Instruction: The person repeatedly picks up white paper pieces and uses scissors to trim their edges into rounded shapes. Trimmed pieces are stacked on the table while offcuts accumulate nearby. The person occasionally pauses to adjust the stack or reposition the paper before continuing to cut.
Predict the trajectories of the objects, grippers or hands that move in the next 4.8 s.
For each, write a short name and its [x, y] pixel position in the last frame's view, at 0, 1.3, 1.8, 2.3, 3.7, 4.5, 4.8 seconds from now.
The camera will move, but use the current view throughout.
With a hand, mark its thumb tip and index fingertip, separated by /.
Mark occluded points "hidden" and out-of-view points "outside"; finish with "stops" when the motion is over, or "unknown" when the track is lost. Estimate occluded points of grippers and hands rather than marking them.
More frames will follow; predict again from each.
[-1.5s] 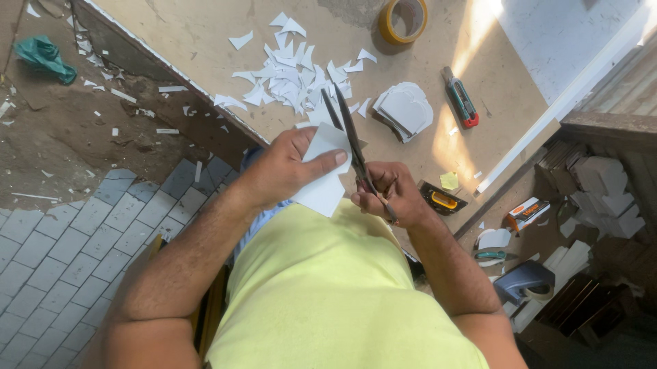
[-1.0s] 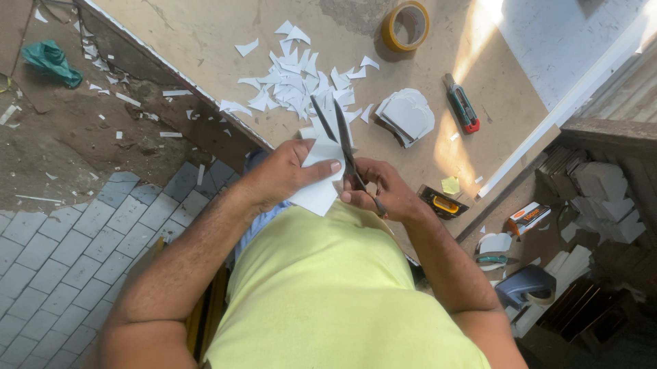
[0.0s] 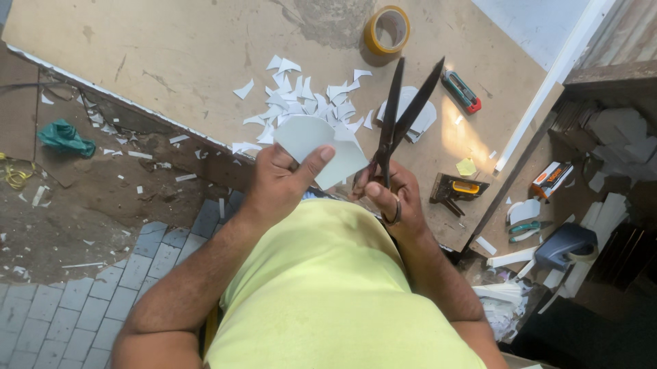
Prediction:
large metal scissors: [384, 152] [362, 181] [361, 185] [394, 178] [396, 190] stops
white paper piece: [320, 150] [325, 149] [328, 161] [300, 134] [407, 111] stops
left hand: [329, 150]/[333, 146] [336, 152]/[340, 153] [340, 163]/[337, 179] [308, 136]/[312, 131] [315, 168]/[301, 153] [320, 164]/[314, 145] [318, 162]/[314, 141]
right hand: [366, 189]/[361, 178] [348, 215]/[356, 210] [351, 218]/[358, 211] [377, 202]/[392, 210] [349, 169]/[353, 174] [354, 162]/[363, 156] [350, 163]/[360, 160]

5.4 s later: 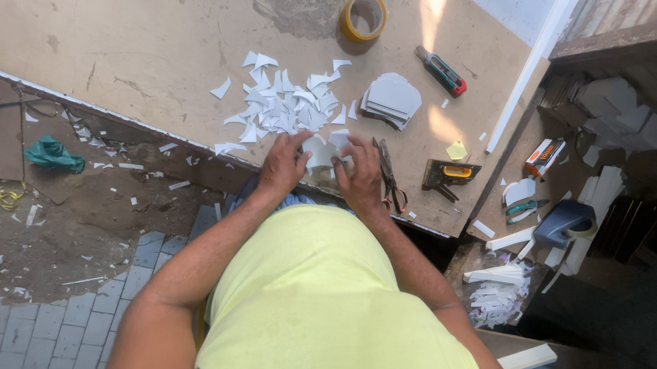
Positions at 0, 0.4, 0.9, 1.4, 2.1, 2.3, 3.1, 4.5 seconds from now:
large metal scissors: [388, 176] [388, 176] [388, 176] [388, 176] [388, 172] [390, 180] [396, 173] [350, 190]
white paper piece: [323, 152] [328, 152] [324, 155] [328, 158] [309, 128] [297, 140] [329, 180] [327, 184]
left hand: [309, 156]/[310, 133] [308, 156]/[308, 134] [311, 152]/[322, 138] [317, 152]/[326, 142] [313, 115]/[317, 112] [298, 127]/[303, 121] [336, 164]/[337, 164] [332, 164]/[322, 162]
right hand: [336, 160]/[345, 151] [342, 155]/[348, 135] [336, 155]/[332, 145] [338, 153]/[339, 146] [381, 185]/[390, 176] [390, 209]/[401, 200] [378, 205]/[380, 199] [329, 239]/[327, 207]

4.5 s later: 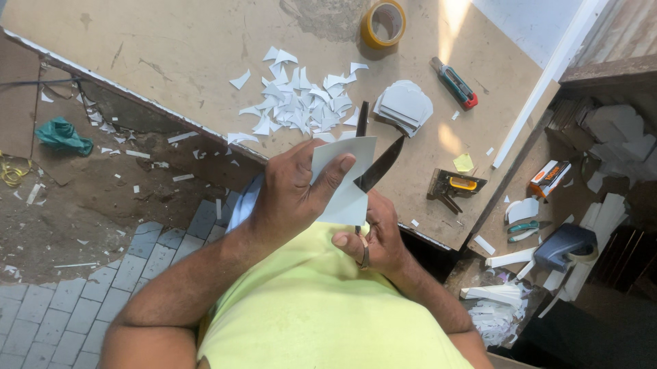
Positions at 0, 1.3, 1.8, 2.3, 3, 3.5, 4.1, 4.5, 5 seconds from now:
large metal scissors: [361, 190] [357, 162] [377, 144] [340, 178] [344, 177] [352, 173] [407, 191] [391, 182] [391, 182]
white paper piece: [342, 180] [313, 160] [332, 163] [309, 129] [310, 134] [319, 137] [320, 129] [421, 115] [401, 103]
left hand: [349, 161]/[337, 160] [326, 136]/[321, 144] [334, 175]/[342, 173] [319, 138]/[326, 129] [324, 147]/[330, 142] [326, 151]/[329, 153] [319, 139]/[321, 147] [361, 157]/[362, 132] [317, 153]/[303, 153]
right hand: [337, 236]/[335, 206] [345, 192]/[353, 193] [356, 188]/[356, 179] [335, 232]/[332, 178] [330, 218]/[338, 196] [345, 214]/[362, 210] [396, 208]/[404, 206] [427, 136]/[436, 124] [365, 152]/[377, 138]

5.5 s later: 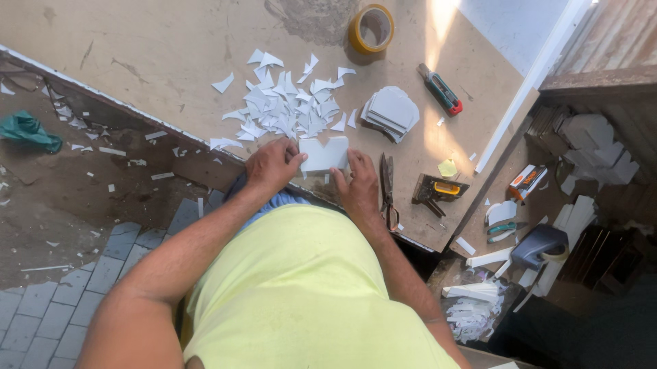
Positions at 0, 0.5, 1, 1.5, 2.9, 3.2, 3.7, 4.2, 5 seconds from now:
white paper piece: [323, 154] [319, 154] [318, 156] [315, 156] [320, 166] [322, 170] [367, 202] [467, 279] [468, 197]
left hand: [304, 158]/[292, 159] [305, 156]/[294, 157] [313, 180]/[300, 160] [319, 183]/[305, 153] [317, 170]/[299, 153] [307, 167]/[308, 142] [342, 188]/[345, 150] [407, 230]/[428, 216] [393, 160]/[392, 150]
right hand: [333, 172]/[348, 150] [325, 178]/[337, 157] [322, 184]/[336, 157] [320, 188]/[330, 159] [328, 192]/[328, 164] [334, 184]/[335, 160] [358, 195]/[369, 156] [404, 224]/[411, 200] [408, 195]/[415, 179]

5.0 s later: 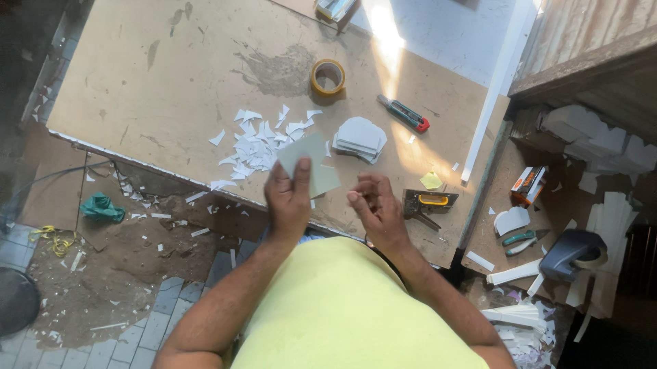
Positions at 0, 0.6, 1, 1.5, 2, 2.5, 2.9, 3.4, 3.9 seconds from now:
large metal scissors: hidden [373, 205] [364, 188] [318, 182] [315, 190] [315, 187] [310, 182] [306, 175] [321, 174]
white paper piece: [309, 166] [291, 194] [302, 191] [321, 192] [307, 194] [307, 201] [307, 200] [302, 184] [315, 193]
left hand: [304, 164]/[310, 158] [286, 178]/[290, 177] [290, 170]/[299, 173] [300, 169]/[300, 160] [281, 170]/[288, 168] [283, 183]/[293, 192] [288, 186]/[298, 189] [276, 173]/[288, 175] [297, 201]/[304, 195]
right hand: [354, 200]/[360, 185] [372, 235]/[380, 229] [370, 230]/[367, 224] [306, 231]/[305, 190] [314, 225]/[312, 214] [323, 222]/[336, 217] [322, 215]/[332, 209] [315, 209]/[311, 205] [321, 211]/[319, 199]

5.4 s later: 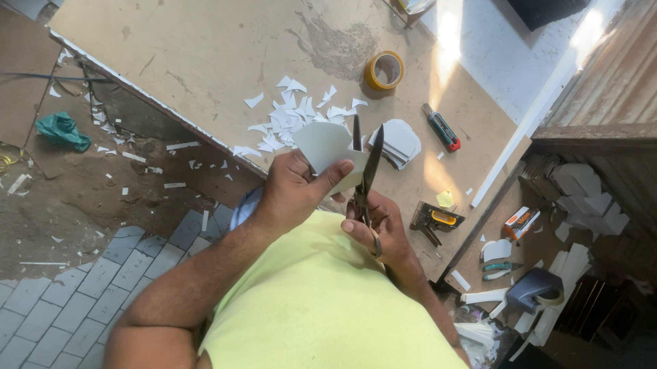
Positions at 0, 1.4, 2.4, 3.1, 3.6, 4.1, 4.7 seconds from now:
large metal scissors: [362, 193] [387, 199] hidden [444, 155] stops
white paper piece: [331, 154] [297, 141] [397, 139] stops
white paper piece: [330, 166] [330, 166] [330, 166] [329, 178] [327, 177] [326, 183] [336, 140]
left hand: [346, 166]/[348, 161] [299, 144]/[308, 142] [413, 292]/[412, 269] [311, 177]/[300, 177] [314, 174]/[311, 151] [316, 174]/[331, 165] [336, 130]/[341, 134]
right hand: [345, 225]/[341, 204] [377, 226]/[386, 222] [351, 177]/[363, 167] [340, 185]/[353, 172] [344, 183]/[347, 178] [343, 182]/[342, 173] [372, 195]/[379, 186]

